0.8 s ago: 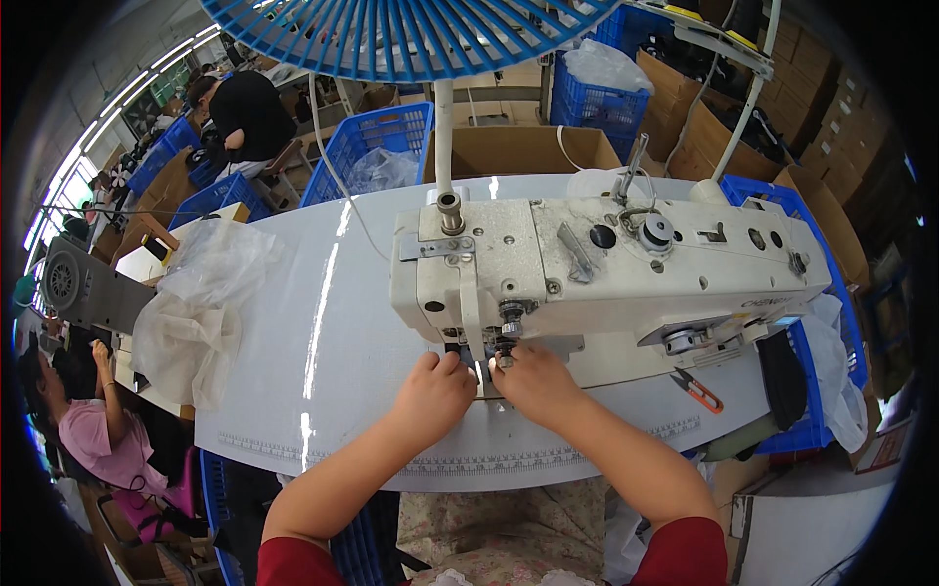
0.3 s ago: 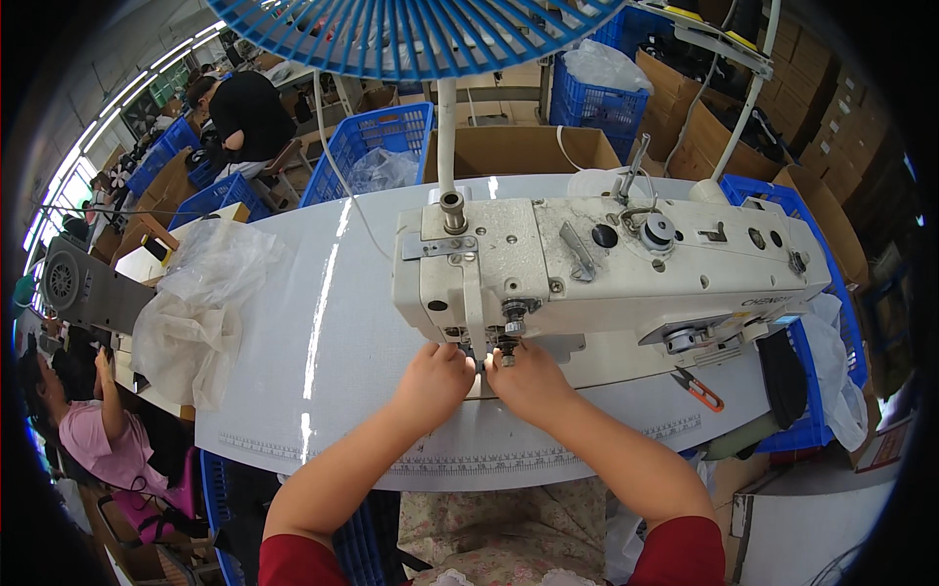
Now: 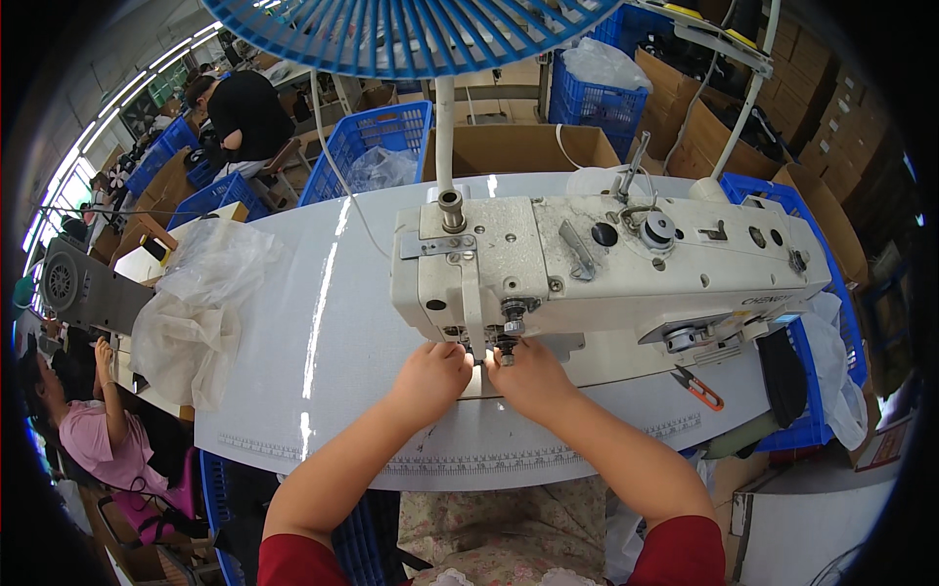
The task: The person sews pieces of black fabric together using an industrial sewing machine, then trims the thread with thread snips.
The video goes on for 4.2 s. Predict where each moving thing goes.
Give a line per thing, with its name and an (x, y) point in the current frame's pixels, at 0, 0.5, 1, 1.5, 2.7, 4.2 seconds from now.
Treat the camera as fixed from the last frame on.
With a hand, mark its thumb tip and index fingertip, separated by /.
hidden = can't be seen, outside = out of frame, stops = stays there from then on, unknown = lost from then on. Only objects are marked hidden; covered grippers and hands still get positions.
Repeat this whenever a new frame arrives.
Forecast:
left hand: (455, 377)/(457, 367) (452, 374)/(457, 360) (454, 355)/(448, 355) (453, 353)/(445, 356) (441, 353)/(436, 346) (411, 364)/(412, 340)
right hand: (502, 368)/(498, 359) (506, 370)/(503, 365) (493, 356)/(504, 356) (486, 357)/(504, 356) (511, 376)/(510, 372) (460, 367)/(461, 351)

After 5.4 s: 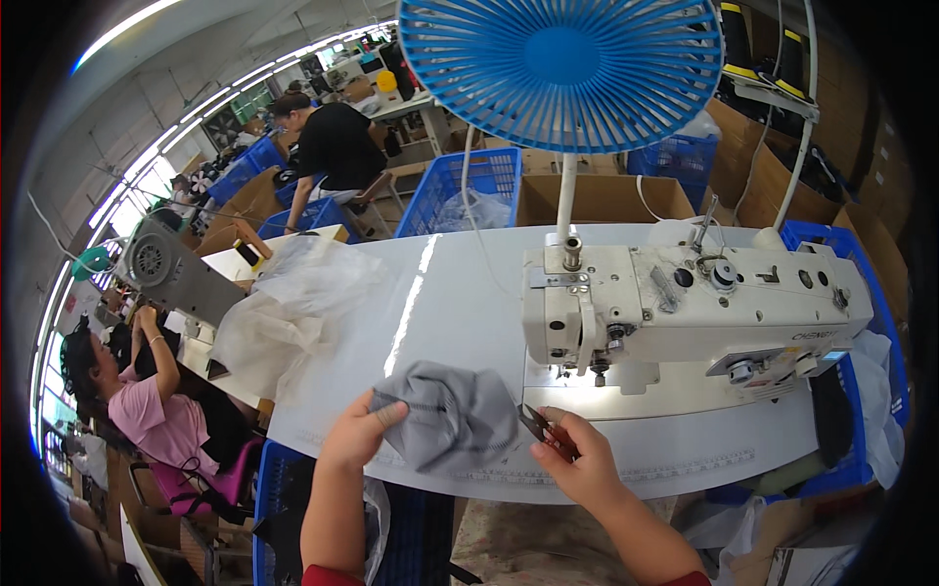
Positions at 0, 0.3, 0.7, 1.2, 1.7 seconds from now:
black and gray fabric piece: (448, 416) (459, 470) (490, 503) (481, 514) (488, 515)
orange thread snips: (547, 432) (543, 439) (571, 475) (554, 526) (564, 533)
left hand: (402, 405)/(409, 387) (401, 448)/(428, 425) (443, 490)/(470, 453) (479, 531)/(501, 480) (488, 539)/(507, 482)
right hand: (527, 450)/(539, 415) (515, 459)/(526, 429) (557, 493)/(567, 464) (554, 531)/(547, 505) (558, 540)/(552, 517)

